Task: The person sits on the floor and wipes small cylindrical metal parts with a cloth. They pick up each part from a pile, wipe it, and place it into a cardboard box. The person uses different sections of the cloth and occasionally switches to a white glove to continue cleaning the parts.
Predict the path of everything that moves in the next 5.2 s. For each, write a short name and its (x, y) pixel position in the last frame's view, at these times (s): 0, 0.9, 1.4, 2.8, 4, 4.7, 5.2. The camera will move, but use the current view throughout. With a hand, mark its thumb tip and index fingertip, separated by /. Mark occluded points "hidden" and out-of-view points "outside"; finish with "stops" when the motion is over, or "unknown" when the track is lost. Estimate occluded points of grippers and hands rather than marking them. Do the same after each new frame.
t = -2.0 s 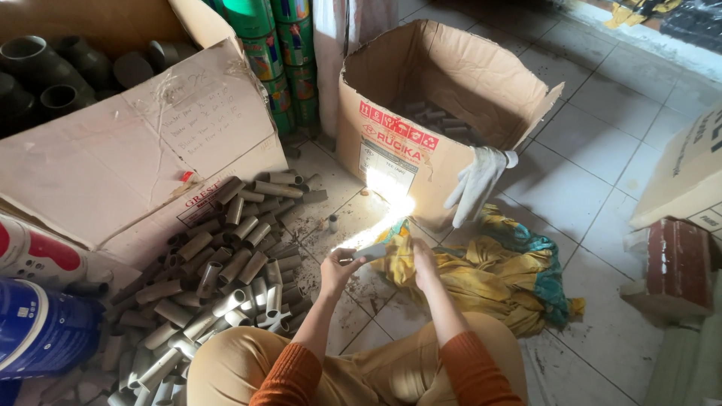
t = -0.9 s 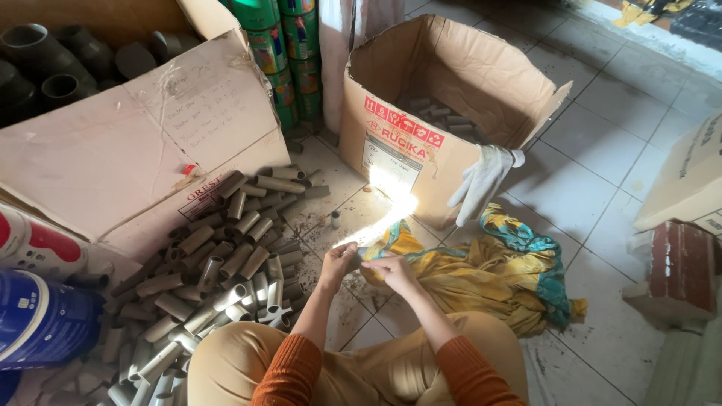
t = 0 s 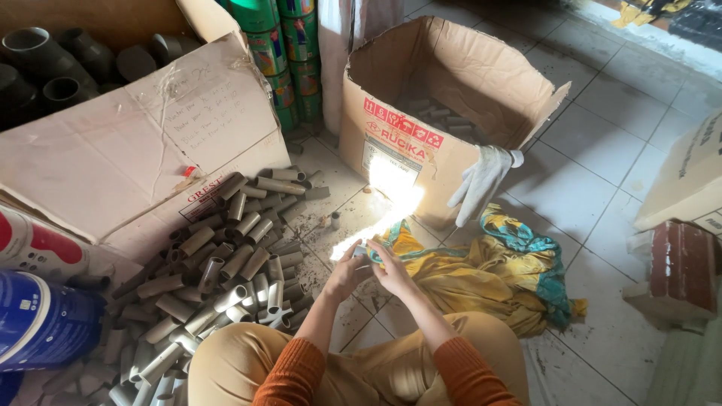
white fabric glove: (483, 178) (483, 178) (483, 178) (483, 178) (511, 202) (508, 217) (463, 250)
short gray pipe fitting: (363, 255) (392, 258) (364, 249) (372, 252) (366, 251) stops
left hand: (367, 251)/(361, 238) (386, 269)/(391, 264) (357, 245)/(359, 243) (376, 259)/(367, 246) (367, 249)/(359, 243) stops
right hand: (370, 264)/(365, 241) (402, 236)/(404, 246) (376, 280)/(377, 272) (385, 257)/(380, 241) (546, 231)/(540, 215) (512, 227)/(501, 218) (472, 223)/(468, 219)

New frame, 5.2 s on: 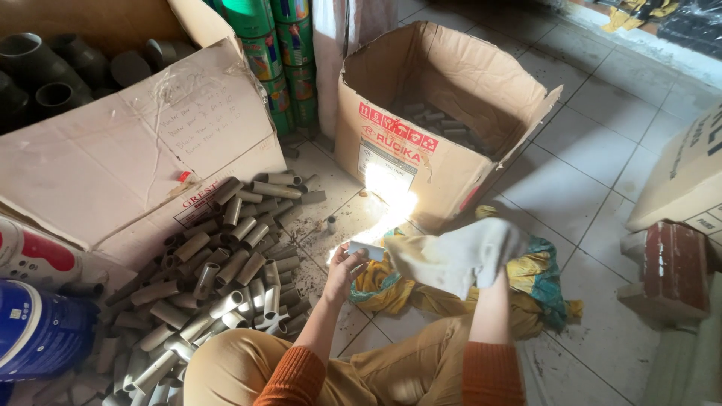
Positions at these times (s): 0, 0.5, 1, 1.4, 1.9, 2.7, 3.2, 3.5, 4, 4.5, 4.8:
white fabric glove: (460, 254) (389, 266) (404, 272) (404, 263) (405, 261) (400, 267) (406, 258) (407, 263) (380, 256) (394, 278) (410, 266)
short gray pipe fitting: (365, 250) (365, 261) (383, 266) (377, 262) (386, 263) (380, 263) (374, 255) (369, 249) (358, 251) (382, 264) (367, 255)
left hand: (364, 251)/(357, 244) (368, 252)/(366, 261) (393, 277)/(391, 257) (374, 255)/(370, 258) (392, 270)/(385, 259) (390, 267)/(381, 259) (373, 253)/(370, 246) (356, 246)/(356, 239) (363, 253)/(358, 247) (390, 277)/(388, 256) (375, 265)/(365, 243)
right hand: (469, 227)/(465, 223) (380, 250)/(391, 247) (387, 250)/(396, 257) (408, 246)/(408, 254) (391, 243)/(397, 246) (387, 257)/(394, 250) (385, 262)/(390, 250) (387, 267)/(390, 253) (367, 269)/(377, 257) (401, 247)/(402, 252) (432, 227)/(429, 235)

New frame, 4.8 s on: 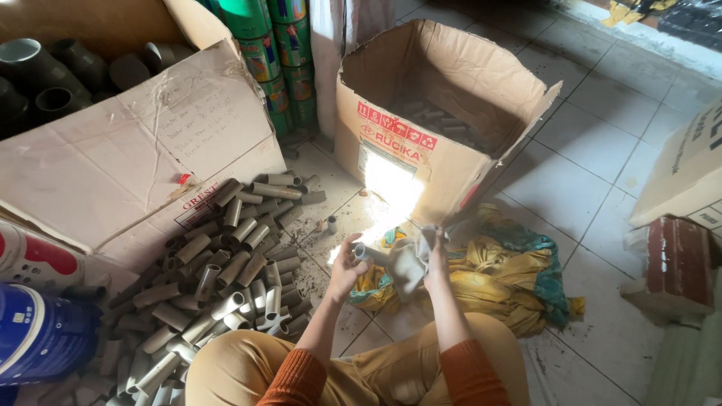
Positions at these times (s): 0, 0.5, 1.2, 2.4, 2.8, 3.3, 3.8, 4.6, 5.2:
white fabric glove: (410, 264) (383, 263) (394, 281) (476, 149) (473, 170) stops
short gray pipe fitting: (226, 193) (226, 193) (226, 193) (226, 193) (226, 193) (226, 193) (221, 187) (286, 181) (381, 267)
left hand: (375, 264)/(365, 242) (376, 260)/(381, 256) (362, 249)/(354, 243) (353, 248)/(349, 243) (344, 254)/(341, 247) (350, 255)/(348, 248) (247, 194)/(217, 190) (273, 181)/(275, 189) (400, 291)/(384, 247)
right hand: (431, 225)/(428, 233) (376, 268)/(379, 259) (372, 255)/(381, 239) (494, 129)/(527, 116) (370, 300)/(365, 288) (406, 236)/(404, 232) (408, 240)/(402, 249) (395, 241)/(387, 242) (395, 253)/(392, 253)

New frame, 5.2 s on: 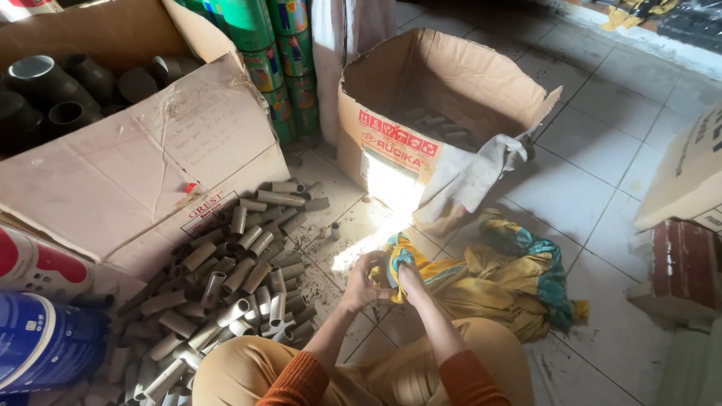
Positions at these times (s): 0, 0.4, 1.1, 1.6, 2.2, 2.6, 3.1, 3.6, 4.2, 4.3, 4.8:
short gray pipe fitting: (380, 272) (392, 265) (383, 259) (387, 265) (387, 268) (394, 266) (378, 257) (391, 248) (361, 249) stops
left hand: (400, 296)/(384, 251) (402, 292)/(387, 250) (396, 282)/(376, 245) (397, 284)/(380, 247) (398, 295)/(387, 254) (398, 292)/(391, 250) (394, 283)/(372, 247) (384, 257)/(371, 259) (358, 243)/(357, 246) (359, 245)/(359, 245) (373, 250)/(366, 243)
right hand: (395, 258)/(393, 257) (396, 244)/(395, 251) (397, 253)/(391, 261) (392, 249)/(381, 258) (394, 270)/(389, 262) (387, 263)/(387, 251) (387, 266)/(385, 262) (405, 259)/(417, 244) (377, 279)/(375, 273) (374, 288)/(377, 283) (378, 273)/(376, 273)

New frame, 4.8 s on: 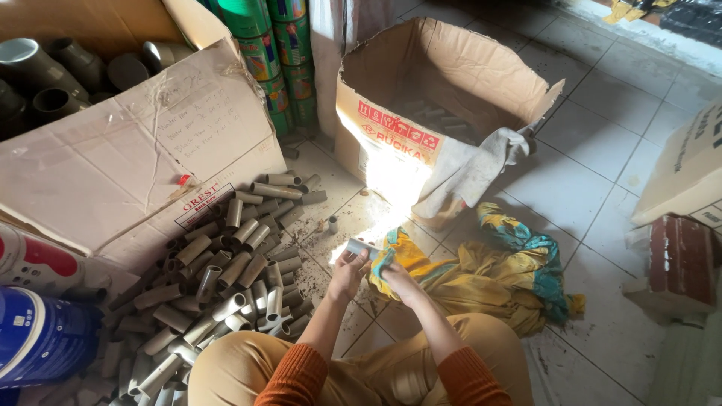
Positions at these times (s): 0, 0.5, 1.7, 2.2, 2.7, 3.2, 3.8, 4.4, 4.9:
white fabric glove: (470, 168) (470, 168) (470, 168) (470, 168) (483, 179) (450, 203) (392, 261) (391, 253) (398, 270)
short gray pipe fitting: (361, 248) (346, 240) (355, 254) (342, 242) (350, 242) (383, 247) (358, 254) (361, 241) (389, 259)
left hand: (371, 246)/(364, 239) (356, 245)/(346, 238) (359, 243)/(349, 245) (346, 241)/(332, 247) (353, 239)/(346, 243) (379, 244)/(380, 247) (377, 244)/(365, 249) (351, 234)/(346, 244) (397, 265)/(391, 231)
right hand: (376, 270)/(374, 270) (390, 271)/(389, 273) (376, 274)/(378, 274) (478, 180)/(484, 175) (546, 176)/(536, 185) (430, 238)/(436, 225) (384, 243)/(386, 242) (384, 252)/(387, 255) (396, 251)/(399, 247)

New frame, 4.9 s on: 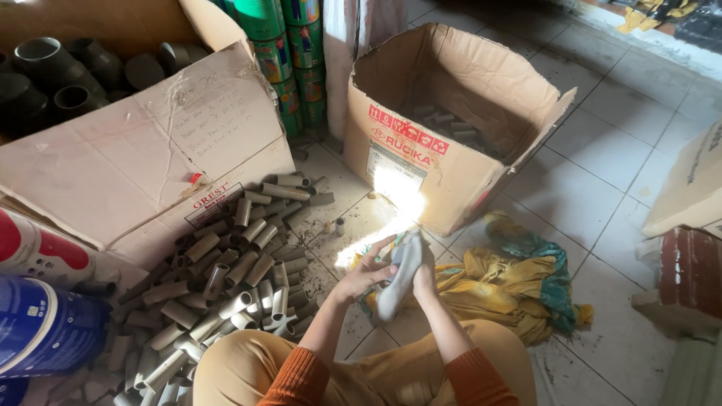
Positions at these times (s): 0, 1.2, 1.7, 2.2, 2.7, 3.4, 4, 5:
white fabric glove: (403, 273) (412, 248) (389, 265) (397, 282) (418, 252) (522, 158) (479, 180) (496, 164)
short gray pipe fitting: (394, 262) (370, 239) (367, 248) (390, 261) hidden hidden hidden hidden
short gray pipe fitting: (322, 198) (322, 198) (322, 198) (322, 198) (322, 198) (322, 198) (311, 207) (335, 220)
left hand: (403, 268)/(397, 234) (369, 236)/(373, 238) (369, 243)/(372, 249) (405, 270)/(399, 267) (368, 240)/(354, 239) (366, 247)/(365, 247) (315, 215)/(319, 212) (333, 224)/(327, 220)
right hand: (401, 254)/(404, 250) (396, 255)/(408, 243) (385, 271)/(390, 270) (404, 244)/(400, 248) (422, 225)/(432, 215) (508, 133)/(545, 119) (461, 157)/(478, 166) (511, 150)/(515, 144)

